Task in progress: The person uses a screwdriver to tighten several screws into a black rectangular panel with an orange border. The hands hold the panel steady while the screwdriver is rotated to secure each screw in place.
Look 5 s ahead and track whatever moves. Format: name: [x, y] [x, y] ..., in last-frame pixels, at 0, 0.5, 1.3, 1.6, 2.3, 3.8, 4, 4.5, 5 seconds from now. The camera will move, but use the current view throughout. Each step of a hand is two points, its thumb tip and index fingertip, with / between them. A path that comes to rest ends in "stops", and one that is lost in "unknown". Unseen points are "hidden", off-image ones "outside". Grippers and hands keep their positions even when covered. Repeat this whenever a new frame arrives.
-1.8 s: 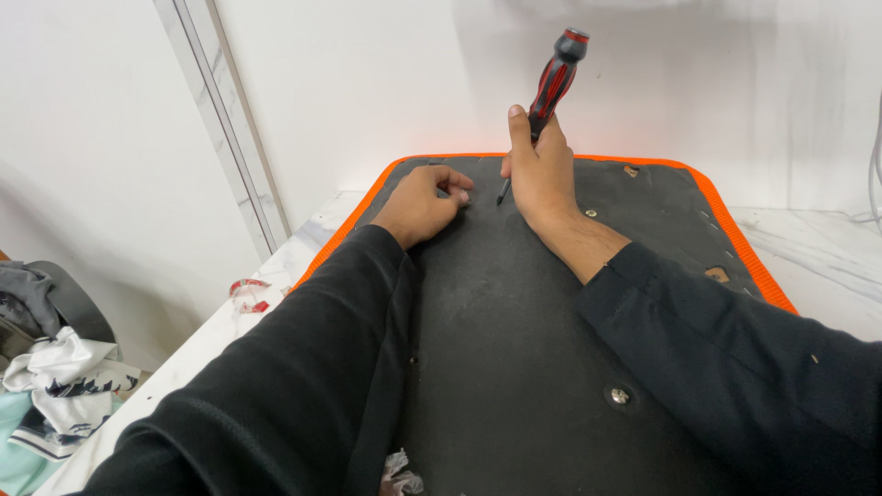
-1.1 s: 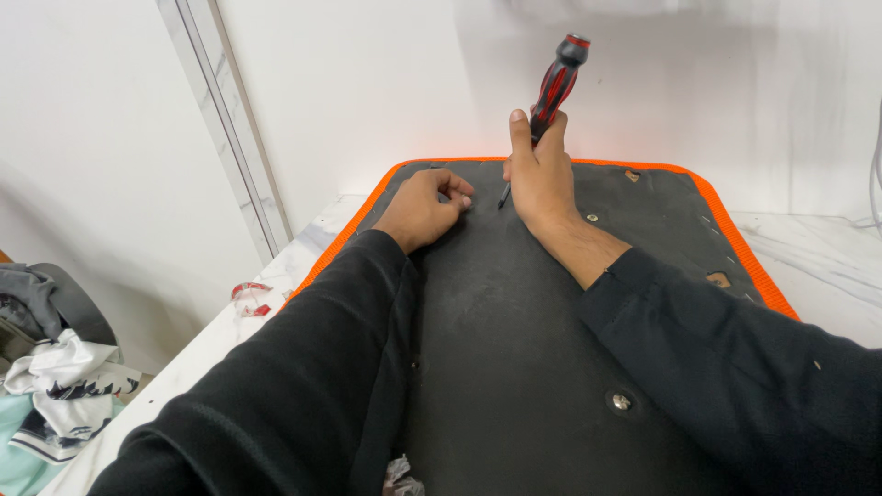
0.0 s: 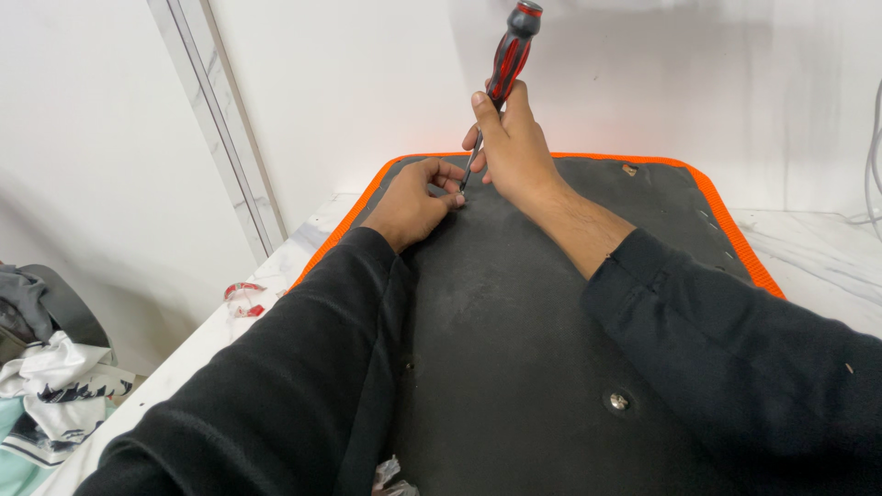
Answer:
red and black screwdriver: [502, 83] [476, 83] [468, 79] [458, 87] [472, 81] [468, 81] [475, 80] [486, 79] [472, 81]
right hand: [480, 98]/[487, 92] [452, 109]/[471, 83] [463, 112]/[472, 59] [449, 117]/[459, 72] [455, 106]/[473, 73] [462, 111]/[472, 74] [463, 111]/[480, 72] [474, 110]/[492, 70] [468, 115]/[485, 78]

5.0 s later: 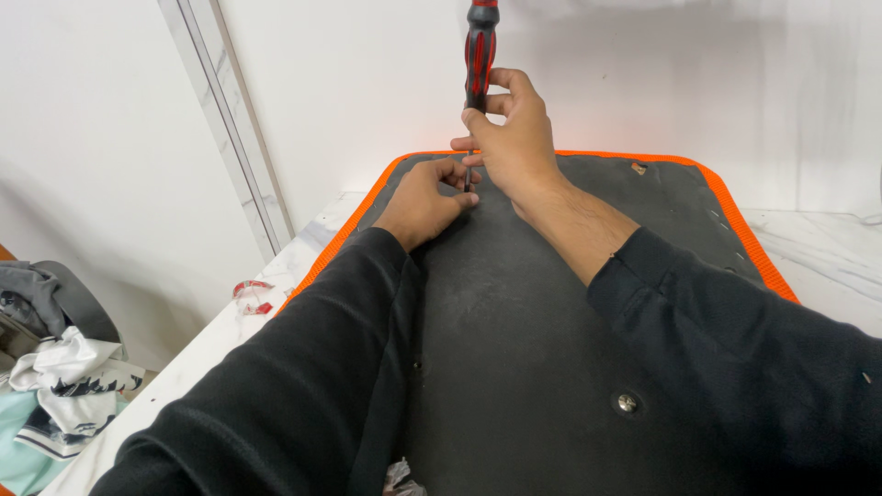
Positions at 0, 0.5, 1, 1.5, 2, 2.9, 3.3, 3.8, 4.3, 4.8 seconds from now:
red and black screwdriver: [477, 80] [481, 80] [489, 78] [487, 77] [488, 81] [484, 83] [489, 83] [526, 77] [515, 137] [495, 152]
right hand: [472, 115]/[489, 77] [472, 114]/[491, 77] [479, 111]/[498, 76] [477, 109]/[494, 74] [471, 111]/[483, 86] [469, 114]/[475, 94] [469, 112]/[479, 92] [502, 102]/[550, 67] [511, 149]/[531, 129] [493, 169]/[511, 141]

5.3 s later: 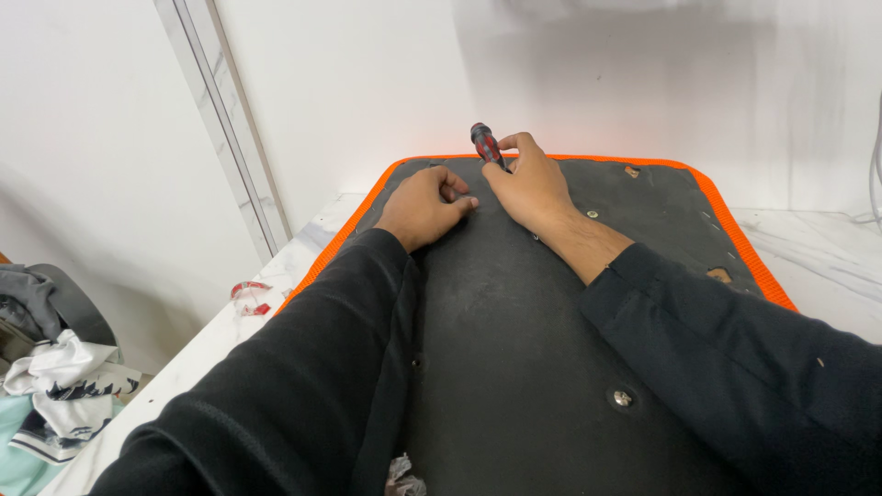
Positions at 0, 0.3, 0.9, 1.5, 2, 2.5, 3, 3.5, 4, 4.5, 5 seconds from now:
red and black screwdriver: [492, 154] [493, 154] [491, 154] [487, 153] [485, 153] [483, 155] [485, 152] [510, 131] [509, 130] [532, 106] [506, 98]
right hand: [492, 171]/[504, 151] [492, 171]/[505, 151] [491, 172]/[504, 152] [488, 172]/[501, 150] [487, 174]/[501, 150] [486, 175]/[501, 149] [488, 173]/[501, 151] [505, 143]/[527, 128] [502, 146]/[529, 125] [515, 122]/[542, 101] [492, 124]/[515, 93]

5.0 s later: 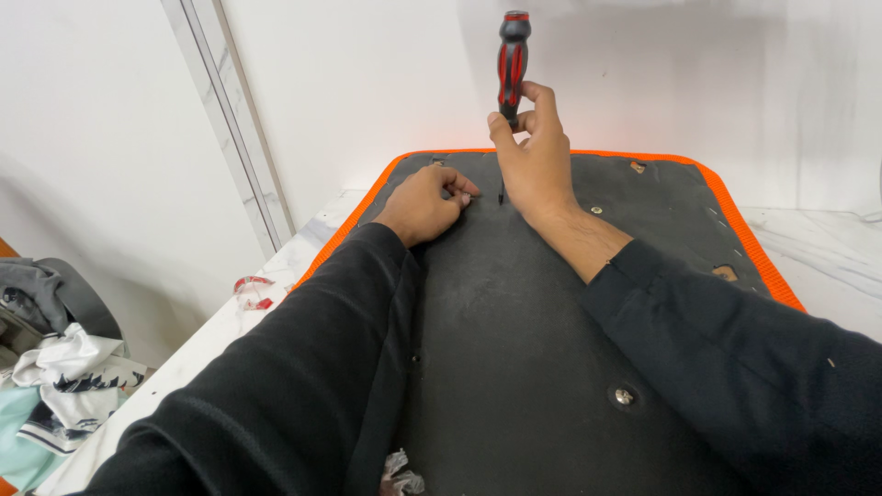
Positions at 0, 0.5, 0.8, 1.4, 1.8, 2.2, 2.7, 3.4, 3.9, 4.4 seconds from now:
red and black screwdriver: [510, 94] [505, 95] [498, 95] [501, 96] [501, 96] [502, 97] [494, 96] [491, 82] [490, 82] [483, 87]
left hand: [467, 199]/[471, 198] [464, 196]/[474, 196] [467, 199]/[466, 196] [468, 201]/[469, 197] [469, 203]/[468, 193] [471, 204]/[463, 191] [469, 203]/[462, 202] [465, 204]/[463, 187] [462, 202]/[460, 170] [470, 196]/[461, 184]
right hand: [496, 120]/[519, 89] [486, 116]/[503, 97] [484, 122]/[503, 103] [484, 124]/[500, 114] [484, 124]/[501, 112] [482, 125]/[510, 111] [478, 124]/[502, 118] [478, 110]/[493, 100] [474, 110]/[484, 102] [462, 119]/[483, 99]

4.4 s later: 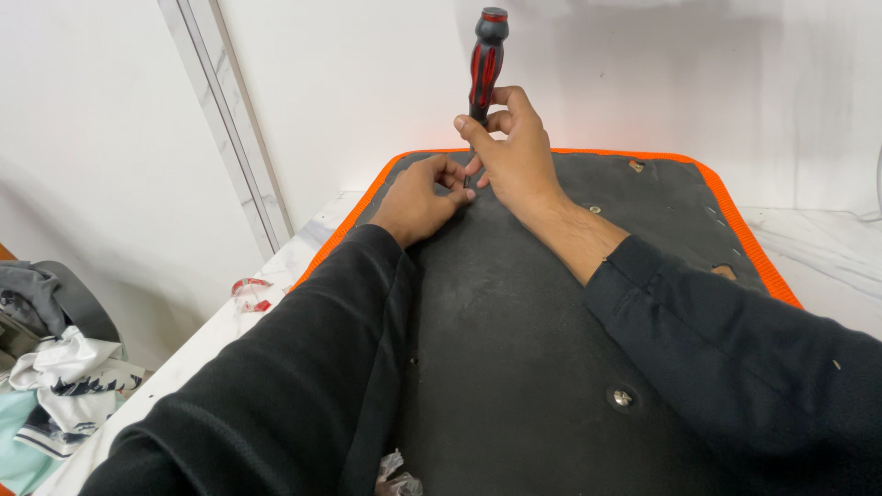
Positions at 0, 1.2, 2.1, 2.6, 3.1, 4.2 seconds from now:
left hand: [469, 197]/[460, 184] [466, 203]/[468, 191] [466, 201]/[472, 190] [471, 203]/[468, 187] [471, 202]/[475, 160] [462, 201]/[473, 176]
right hand: [461, 120]/[483, 99] [471, 124]/[488, 77] [471, 111]/[484, 75] [468, 112]/[489, 78] [466, 116]/[485, 79] [462, 123]/[480, 80]

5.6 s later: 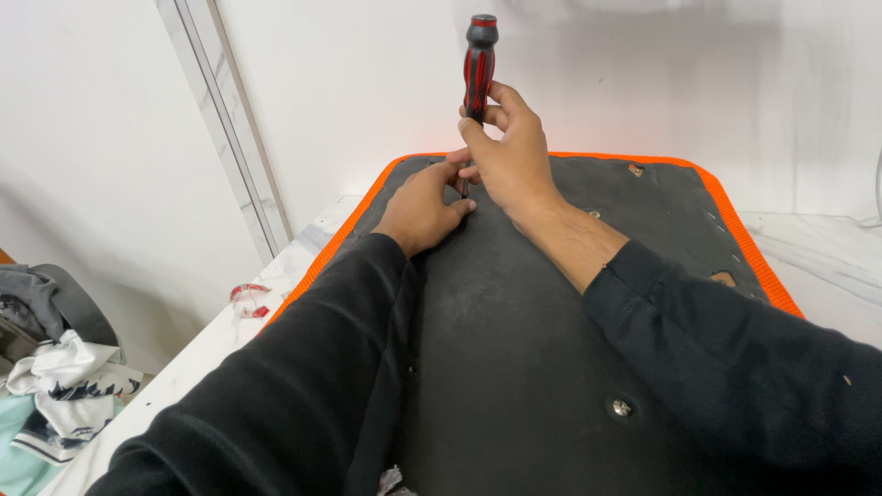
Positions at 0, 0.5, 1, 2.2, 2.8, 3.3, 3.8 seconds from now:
left hand: [469, 206]/[464, 188] [464, 205]/[467, 188] [459, 207]/[470, 154] [466, 203]/[466, 192] stops

